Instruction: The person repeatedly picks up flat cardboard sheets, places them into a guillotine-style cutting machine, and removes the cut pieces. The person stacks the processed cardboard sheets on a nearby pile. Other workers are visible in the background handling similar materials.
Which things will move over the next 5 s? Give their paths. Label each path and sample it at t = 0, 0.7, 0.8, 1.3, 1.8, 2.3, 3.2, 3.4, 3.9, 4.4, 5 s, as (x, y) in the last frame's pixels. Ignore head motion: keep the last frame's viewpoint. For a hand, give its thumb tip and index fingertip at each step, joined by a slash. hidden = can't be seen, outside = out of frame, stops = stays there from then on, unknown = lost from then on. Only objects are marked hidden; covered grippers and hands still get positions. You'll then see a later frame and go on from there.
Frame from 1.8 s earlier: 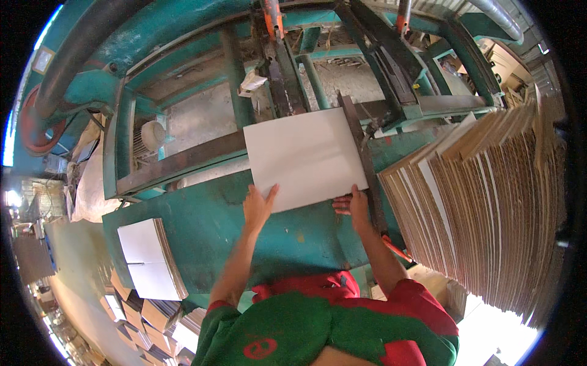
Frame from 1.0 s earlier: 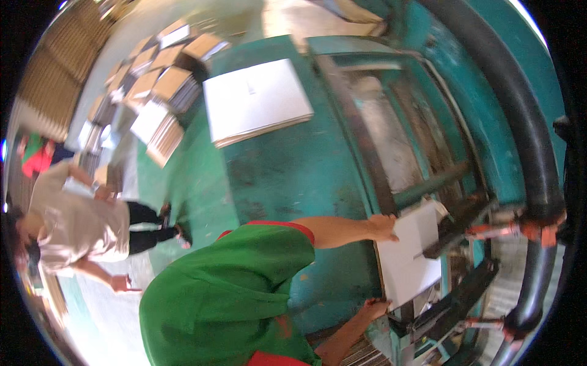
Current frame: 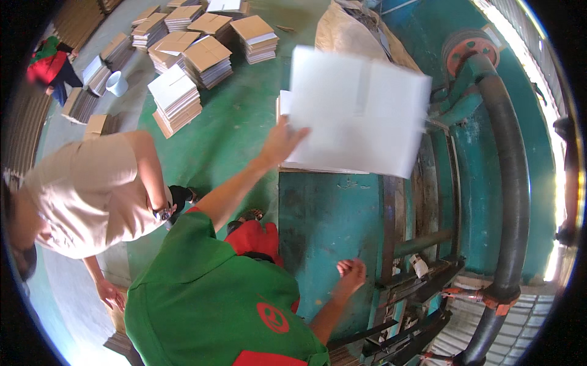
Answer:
white cardboard sheet bundle: (356, 112) (314, 128) (326, 137) hidden hidden hidden (325, 137) stops
brown cardboard sheet bundle: hidden hidden hidden hidden hidden hidden (297, 312) (314, 307) (333, 314) (353, 298) (341, 299)
left hand: (308, 131)/(292, 121) (289, 133)/(271, 108) (320, 137)/(313, 108) outside outside unknown
right hand: (358, 262)/(354, 259) (285, 269)/(285, 269) (281, 273)/(283, 272) (237, 324)/(236, 321) (194, 305)/(194, 300) (248, 334)/(247, 331) (275, 338)/(277, 337) (294, 335)/(305, 342) (321, 326)/(329, 329) (322, 323)/(326, 324) (317, 331)/(312, 321)

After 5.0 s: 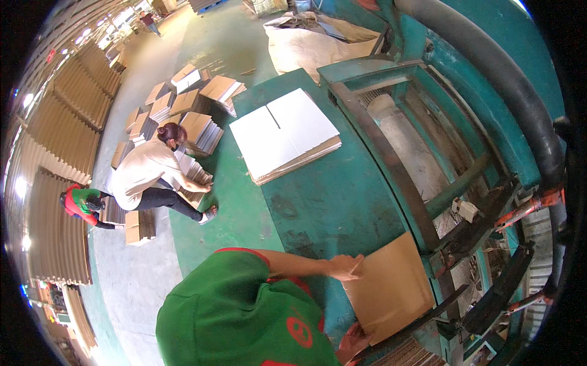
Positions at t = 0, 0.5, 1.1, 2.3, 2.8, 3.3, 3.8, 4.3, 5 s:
brown cardboard sheet bundle: (389, 287) (397, 290) (392, 280) (399, 282) (344, 142) (288, 145) (282, 130) (278, 118) (278, 118)
left hand: (362, 279)/(358, 259) (370, 277)/(368, 257) (377, 269)/(380, 246) (369, 278)/(367, 258) (282, 193)/(268, 176) (250, 167)/(242, 175) (295, 157)/(286, 150) unknown
right hand: (376, 332)/(369, 323) (383, 336)/(378, 327) (385, 330)/(377, 322) (388, 331)/(383, 320) (404, 202)/(404, 188) (321, 265)/(324, 263) (295, 310)/(303, 310) (300, 358)/(303, 354) (298, 346)/(299, 343)

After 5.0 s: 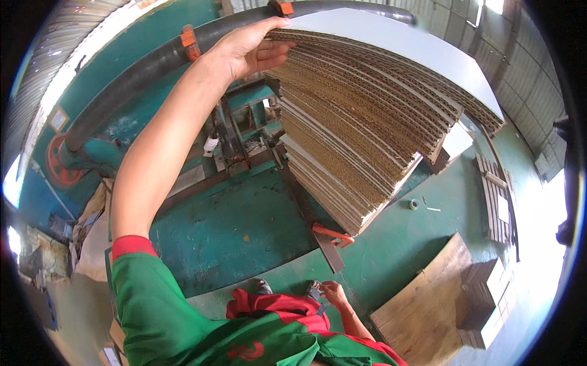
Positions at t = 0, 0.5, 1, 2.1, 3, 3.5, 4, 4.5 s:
white cardboard sheet bundle: (394, 46) (298, 154) (213, 244) (228, 208) (221, 168) (228, 210) (118, 273) (128, 272)
left hand: (292, 23)/(287, 28) (183, 163)/(203, 158) (184, 240)/(180, 224) (204, 224)/(196, 226) (204, 180)/(194, 187) (209, 222)/(201, 226) (128, 293)/(131, 298) (136, 294)/(141, 301)
right hand: (322, 286)/(322, 285) (330, 276)/(321, 260) (215, 256)/(234, 244) (257, 222)/(254, 228) (250, 173)/(246, 183) (270, 211)/(265, 222) (199, 237)/(202, 239) (228, 290)/(230, 288)

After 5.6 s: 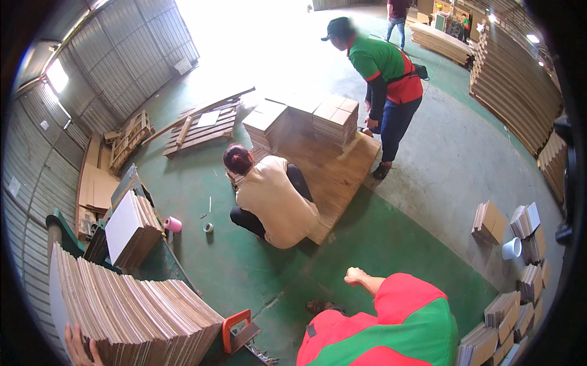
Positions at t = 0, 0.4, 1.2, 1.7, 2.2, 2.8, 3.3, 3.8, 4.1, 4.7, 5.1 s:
white cardboard sheet bundle: (61, 302) outside outside outside outside outside outside outside outside outside outside
right hand: (349, 282)/(350, 282) (320, 298)/(321, 299) outside outside outside outside (232, 365)/(243, 365) (229, 365)/outside outside outside outside

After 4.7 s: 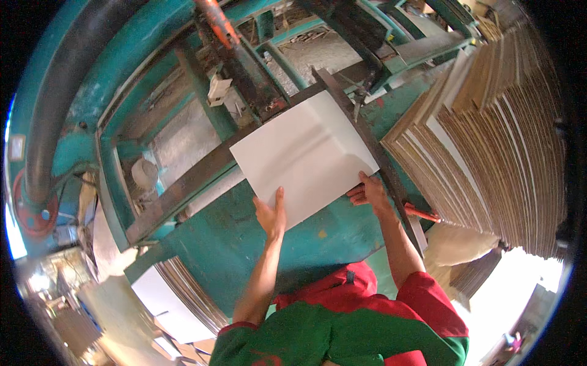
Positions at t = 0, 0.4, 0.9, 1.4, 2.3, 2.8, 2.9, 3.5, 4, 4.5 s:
white cardboard sheet bundle: (305, 159) (277, 114) (283, 101) (145, 270) (172, 310) stops
white cardboard sheet bundle: hidden hidden hidden hidden hidden (530, 41) (525, 35) (509, 18) (504, 23) (372, 240)
left hand: (281, 190)/(264, 192) (249, 135)/(232, 141) (257, 130)/(238, 142) (177, 323)/(168, 329) (179, 330)/(175, 341) unknown
right hand: (360, 172)/(351, 184) (328, 119)/(326, 134) (339, 111)/(338, 119) (277, 258)/(277, 256) (342, 293)/(342, 287) (403, 273)/(400, 269) (406, 274)/(403, 270) (409, 273)/(406, 270) (409, 288)/(406, 283) (395, 327)/(409, 309)

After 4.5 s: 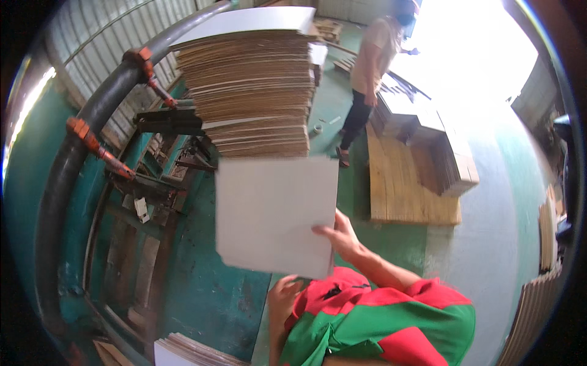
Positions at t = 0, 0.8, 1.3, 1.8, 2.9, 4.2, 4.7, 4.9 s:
white cardboard sheet bundle: (277, 216) (232, 244) (201, 227) (208, 211) (180, 202) outside (259, 310) (259, 310)
left hand: (294, 286)/(287, 277) (220, 271)/(197, 280) (216, 265)/(210, 274) (216, 242)/(214, 257) (183, 243)/(183, 253) outside (244, 134)/(216, 114) (295, 42)/(271, 26)
right hand: (312, 228)/(312, 210) (250, 210)/(242, 200) (244, 209)/(246, 203) (245, 190)/(245, 200) (214, 190)/(216, 200) (299, 294)/(293, 288) (335, 227)/(328, 222) (347, 204)/(339, 201)

